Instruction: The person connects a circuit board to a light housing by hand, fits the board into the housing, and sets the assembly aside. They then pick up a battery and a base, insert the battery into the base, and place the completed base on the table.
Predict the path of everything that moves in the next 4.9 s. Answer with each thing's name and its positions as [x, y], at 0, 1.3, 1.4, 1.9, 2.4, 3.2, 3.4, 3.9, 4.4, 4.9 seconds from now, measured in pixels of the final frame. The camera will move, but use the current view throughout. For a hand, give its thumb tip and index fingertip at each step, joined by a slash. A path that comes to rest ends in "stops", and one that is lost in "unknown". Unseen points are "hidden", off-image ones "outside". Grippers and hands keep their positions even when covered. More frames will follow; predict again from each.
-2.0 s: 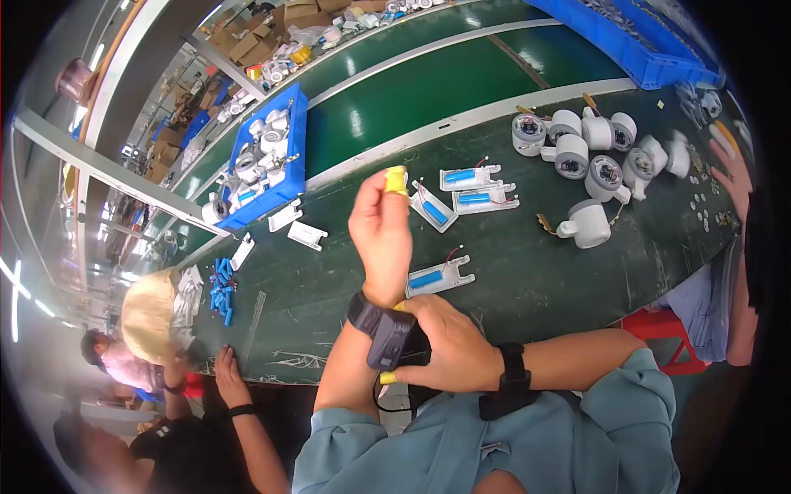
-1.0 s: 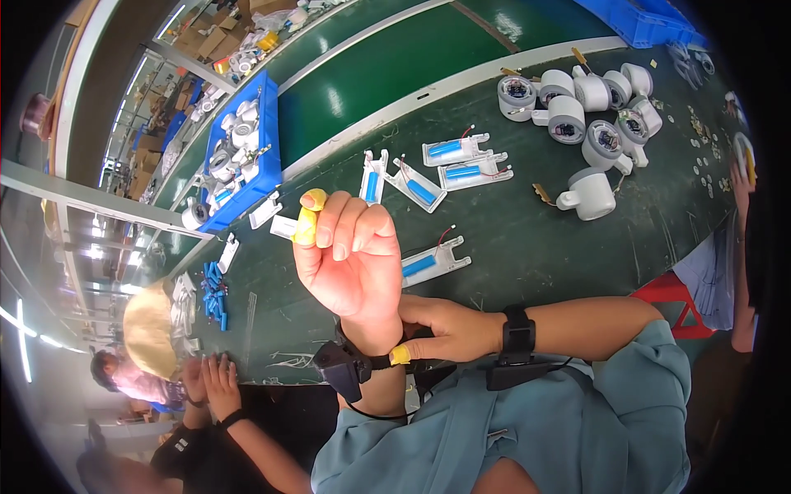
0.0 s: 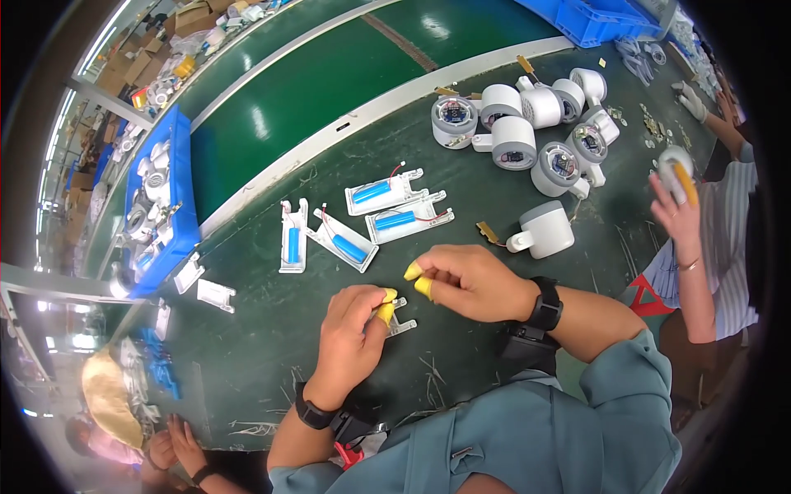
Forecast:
white light housing with wired circuit board: [545, 230] [545, 230] [545, 230] [513, 267] [460, 321] [402, 260] [398, 258] [392, 259] [382, 263] [377, 268]
white base with blue battery: [393, 319] [396, 326] [398, 327] [407, 333] [401, 336] [406, 343] [407, 342] [404, 344] [396, 355] [393, 359]
left hand: [380, 316]/[385, 294] [378, 315]/[386, 303] [382, 315]/[388, 302] [396, 324]/[402, 309] [385, 326]/[393, 311] [390, 330]/[386, 312] [392, 332]/[386, 313] [385, 327]/[381, 312] stops
right hand: [431, 284]/[416, 273] [481, 252]/[479, 222] [499, 256]/[505, 215] [469, 270]/[459, 268] [416, 233]/[398, 235] [406, 317]/[381, 303] [408, 316]/[387, 312] [409, 310]/[399, 303] [410, 314]/[404, 315] [418, 318]/[406, 314]

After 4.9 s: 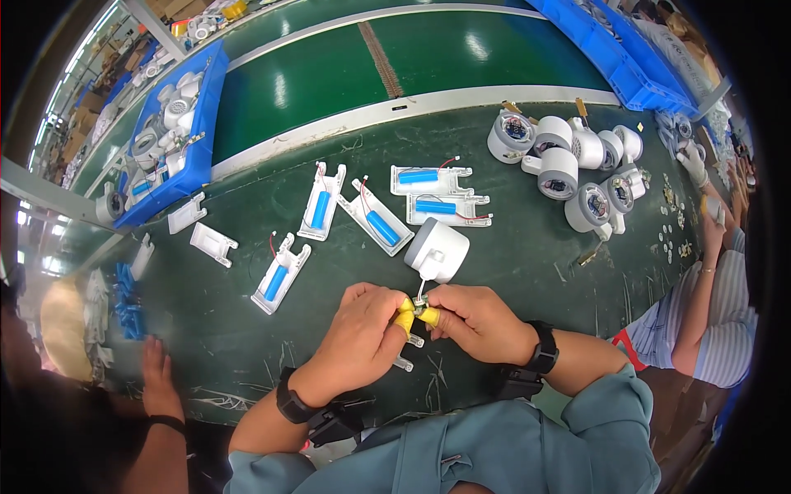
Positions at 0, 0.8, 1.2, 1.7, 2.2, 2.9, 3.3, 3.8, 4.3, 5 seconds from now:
white light housing with wired circuit board: [438, 251] [440, 253] [442, 250] [437, 256] [433, 260] [427, 264] [434, 268] [416, 287] hidden hidden
white base with blue battery: [404, 352] [414, 349] [399, 345] [409, 354] [389, 353] [408, 358] [419, 360] [359, 393] [194, 308] hidden
white base with blue battery: [279, 275] [279, 275] [279, 275] [279, 275] [279, 275] [279, 275] [279, 275] [279, 275] [279, 275] [379, 316]
left hand: [398, 322]/[404, 301] [404, 328]/[411, 305] [395, 327]/[403, 304] [401, 331]/[410, 304] [390, 331]/[401, 315] [397, 339]/[403, 322] [417, 345]/[424, 332] [359, 361]/[380, 343] [183, 294]/[178, 276] [363, 303]/[370, 289]
right hand: [436, 315]/[425, 308] [432, 318]/[429, 315] [431, 315]/[423, 315] [429, 324]/[423, 320] [426, 329]/[411, 331] [445, 325]/[438, 308] [441, 299]/[435, 232] [434, 317]/[421, 247] [426, 317]/[410, 289] [499, 161]/[487, 159]

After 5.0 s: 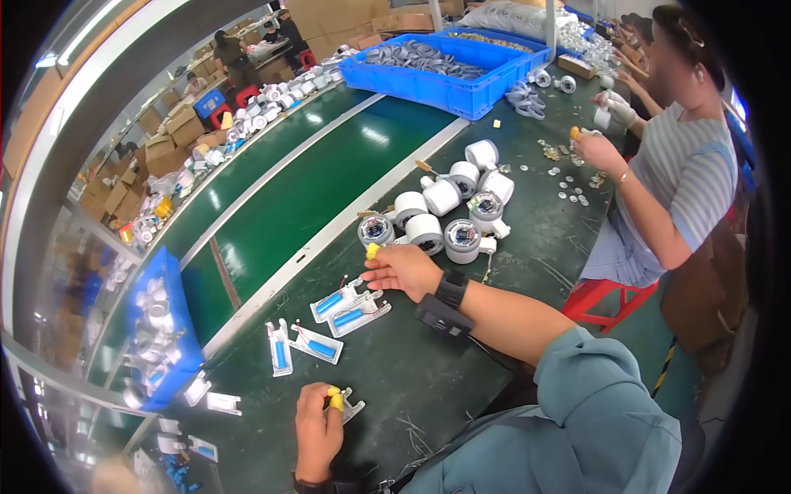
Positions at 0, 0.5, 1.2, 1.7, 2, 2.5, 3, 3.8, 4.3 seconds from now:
white light housing with wired circuit board: [424, 232] [402, 270] [370, 338] [375, 338] [370, 340] [379, 338] [377, 337] [371, 335] [372, 346]
white base with blue battery: [346, 408] [341, 410] [349, 413] [354, 416] [357, 417] [378, 410] [373, 410] [362, 406] [367, 413]
left hand: [333, 403]/[331, 392] [339, 411]/[335, 401] [347, 399]/[344, 391] [348, 403]/[343, 393] [349, 403]/[349, 394] [362, 408]/[358, 392] [371, 408]/[364, 396] [363, 407]/[353, 389] [366, 410]/[359, 394]
right hand: [376, 256]/[371, 260] [406, 320]/[404, 330] [359, 387]/[362, 393] [361, 395]/[367, 400] [366, 399]/[368, 402] [386, 391]/[390, 395] [385, 396]/[387, 400] stops

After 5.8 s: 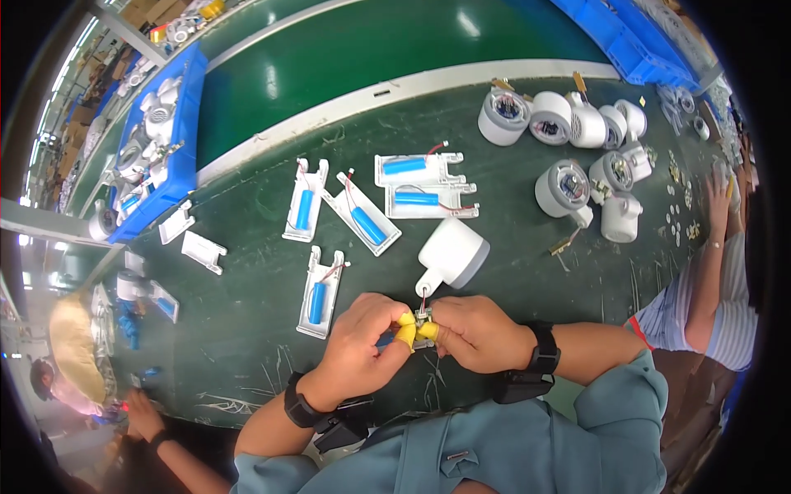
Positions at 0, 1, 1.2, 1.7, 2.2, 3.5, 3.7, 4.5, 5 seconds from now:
white light housing with wired circuit board: [454, 254] [407, 269] [408, 264] [275, 369] [168, 342] stops
white light housing with wired circuit board: [562, 189] [562, 189] [562, 189] [562, 189] [553, 186] [443, 241] [444, 240] [439, 256] [442, 259]
white base with blue battery: [403, 338] [377, 348] [373, 344] [220, 386] hidden hidden hidden hidden hidden
white base with blue battery: [320, 294] [320, 294] [320, 294] [320, 294] [314, 254] [398, 331] [398, 329] [409, 334] [416, 317]
left hand: [403, 337]/[406, 316] [380, 352]/[390, 332] [373, 348]/[385, 329] [202, 382]/[204, 364] [326, 293]/[336, 262] [409, 335]/[417, 318] [413, 334]/[418, 317] [410, 344]/[421, 327] [417, 350]/[428, 331]
right hand: [435, 334]/[439, 335] [418, 348]/[415, 355] [423, 353]/[419, 353] [538, 288]/[529, 279] [541, 242]/[528, 238] [445, 335]/[433, 327] [447, 332]/[438, 334] [451, 344]/[451, 339] [452, 344]/[448, 339]

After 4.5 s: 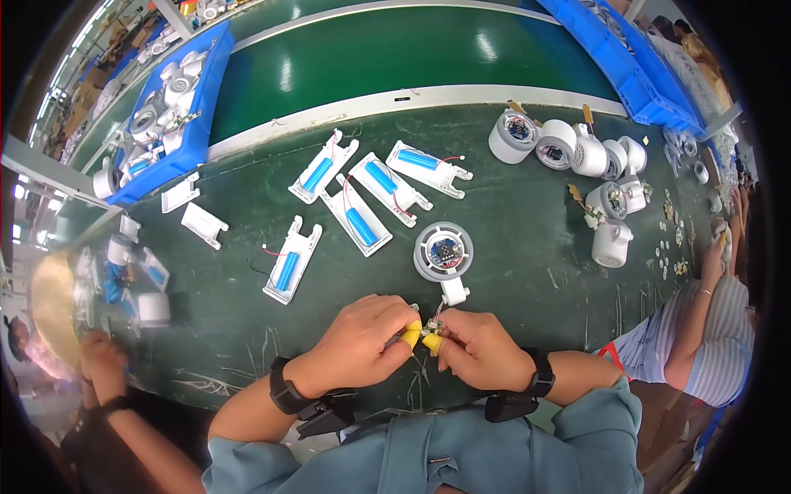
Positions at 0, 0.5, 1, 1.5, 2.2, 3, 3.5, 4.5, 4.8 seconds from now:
white light housing with wired circuit board: [442, 252] [444, 257] [437, 270] [433, 270] [425, 270] [193, 370] stops
white light housing with wired circuit board: [513, 136] [513, 136] [513, 136] [513, 136] [513, 136] [513, 136] [499, 144] [446, 223] [446, 223]
white light housing with wired circuit board: [556, 144] [556, 144] [556, 144] [556, 144] [556, 144] [556, 144] [556, 144] [531, 289] [503, 248]
white base with blue battery: [402, 329] [409, 313] hidden hidden hidden [193, 289] stops
white base with blue battery: [290, 263] [290, 263] [290, 263] [290, 263] [290, 263] [294, 268] [390, 315] [416, 300] [408, 323]
left hand: [400, 339]/[414, 322] [406, 346]/[420, 327] [393, 350]/[409, 338] [387, 350]/[409, 339] [382, 352]/[402, 340] [261, 268]/[268, 247] [357, 334]/[379, 325] [381, 323]/[392, 307] [363, 317]/[371, 304]
right hand: [440, 344]/[440, 340] [440, 344]/[437, 339] [434, 350]/[420, 354] [429, 351]/[418, 355] [429, 363]/[423, 361] [440, 337]/[429, 335] [500, 117]/[506, 120] [482, 330]/[469, 341] [446, 290]/[434, 299]

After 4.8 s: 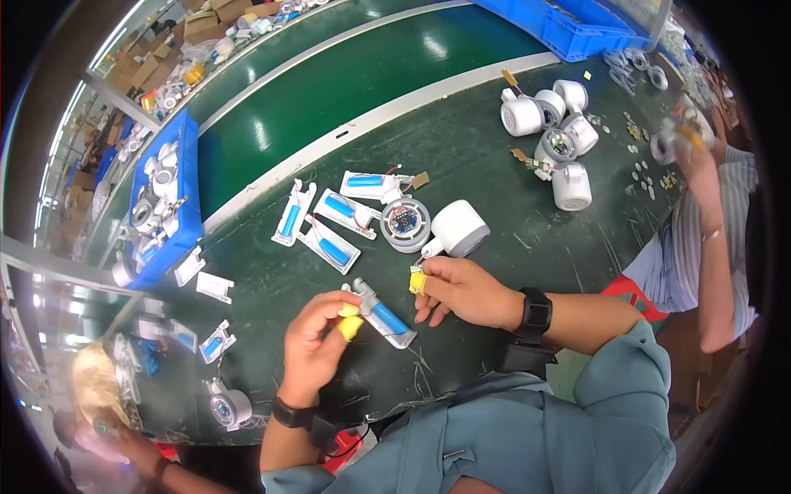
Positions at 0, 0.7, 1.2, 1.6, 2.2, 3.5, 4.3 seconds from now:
white light housing with wired circuit board: [459, 228] [458, 235] [449, 236] [445, 235] [451, 234] [426, 258] [431, 251]
white base with blue battery: [383, 316] [414, 330] [413, 352] hidden hidden [362, 337] [389, 338]
left hand: [353, 324]/[354, 310] [385, 317]/[395, 303] [356, 340]/[366, 331] [344, 353]/[350, 345] [363, 356]/[371, 349] [358, 323]/[369, 310] [379, 322]/[381, 307]
right hand: [421, 282]/[415, 293] [422, 305]/[418, 305] [404, 296]/[401, 296] [401, 294]/[394, 293] [393, 289]/[394, 293] [407, 318]/[397, 316] [409, 315]/[400, 312]

